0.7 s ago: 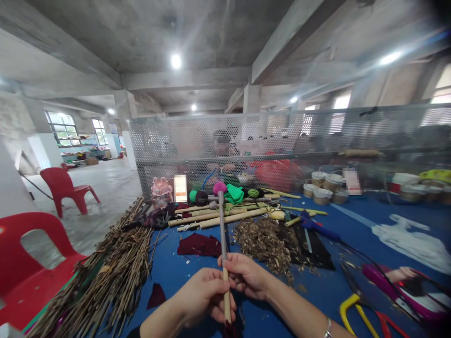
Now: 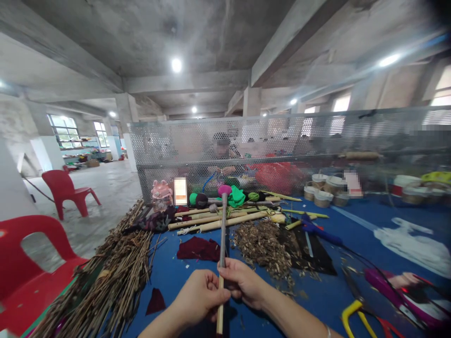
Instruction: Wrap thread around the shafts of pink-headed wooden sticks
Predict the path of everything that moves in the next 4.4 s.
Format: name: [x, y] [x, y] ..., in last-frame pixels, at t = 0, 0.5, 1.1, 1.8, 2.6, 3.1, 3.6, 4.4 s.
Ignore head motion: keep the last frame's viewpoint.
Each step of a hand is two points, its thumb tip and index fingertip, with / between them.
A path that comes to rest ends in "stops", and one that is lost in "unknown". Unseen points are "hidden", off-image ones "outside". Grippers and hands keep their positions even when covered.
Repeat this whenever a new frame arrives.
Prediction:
pink-headed wooden stick: [223, 252] [225, 250] [220, 249] [198, 227] [193, 215] [193, 215] [220, 227] [221, 247]
grey thread strand: hidden hidden hidden [209, 253] [209, 237] [209, 241] [222, 258] [221, 274]
small ball of grey thread: [213, 207] [213, 207] [213, 207] [213, 207] [215, 217] stops
left hand: [233, 292]/[223, 294] [233, 289]/[227, 296] [224, 281]/[228, 285] [199, 243]/[199, 260] [193, 240]/[193, 257] [193, 240]/[192, 259] [203, 251]/[215, 273] [219, 288]/[210, 302]
right hand: [219, 269]/[220, 270] [220, 267]/[223, 269] [217, 267]/[218, 272] [223, 266]/[219, 254] [225, 195]/[224, 197] [226, 212]/[224, 211] [214, 262]/[215, 260] [214, 274]/[221, 277]

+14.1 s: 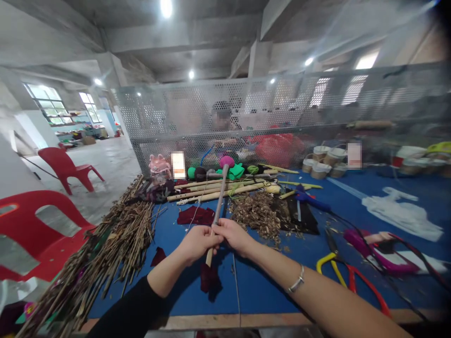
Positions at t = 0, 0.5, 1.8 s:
pink-headed wooden stick: [218, 208] [221, 212] [220, 218]
left hand: [226, 238]/[218, 243] [227, 241]/[224, 251] [227, 250]/[229, 258]
right hand: [212, 226]/[214, 230] [217, 230]/[220, 233] [214, 234]/[219, 239]

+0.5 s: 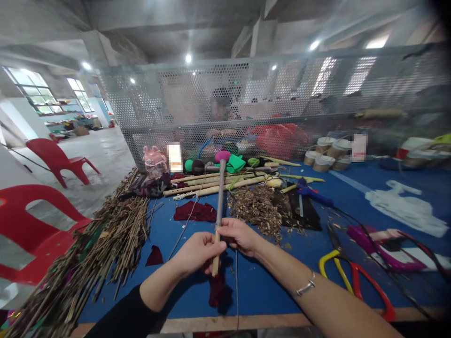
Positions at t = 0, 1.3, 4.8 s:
pink-headed wooden stick: [220, 208] [219, 216] [209, 213]
grey thread strand: [237, 268] [234, 273] [220, 276]
left hand: [226, 241]/[223, 250] [227, 251]/[228, 258] [208, 228]/[211, 241]

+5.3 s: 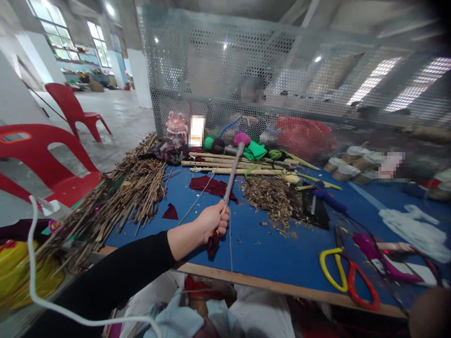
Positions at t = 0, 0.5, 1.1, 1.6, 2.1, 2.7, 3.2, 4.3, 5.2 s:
pink-headed wooden stick: [229, 188] [229, 185] [231, 184] [230, 185] [235, 191] [238, 189] [241, 185] [240, 192] [239, 189]
grey thread strand: [230, 242] [230, 235] [235, 231] [241, 245] [245, 244] [245, 242] [244, 245] [240, 249] [240, 245]
left hand: [223, 200]/[226, 211] [223, 200]/[227, 211] [228, 195]/[227, 208] [235, 196]/[223, 194] [242, 217]/[224, 217] [244, 217]/[235, 223] [242, 219]/[238, 226] [240, 221]/[237, 226] [239, 222]/[236, 227]

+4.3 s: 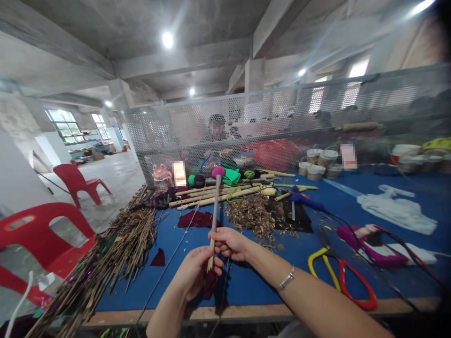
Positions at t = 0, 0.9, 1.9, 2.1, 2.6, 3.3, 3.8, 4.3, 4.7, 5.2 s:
pink-headed wooden stick: [214, 219] [212, 216] [208, 218] stops
left hand: [216, 246]/[219, 252] [215, 247]/[218, 254] [215, 256]/[212, 260] [206, 251]/[212, 255] [213, 251]/[215, 259] [212, 253]/[210, 258] [212, 252]/[213, 257] [212, 254]/[215, 260] [211, 251]/[213, 258] [212, 253]/[214, 255]

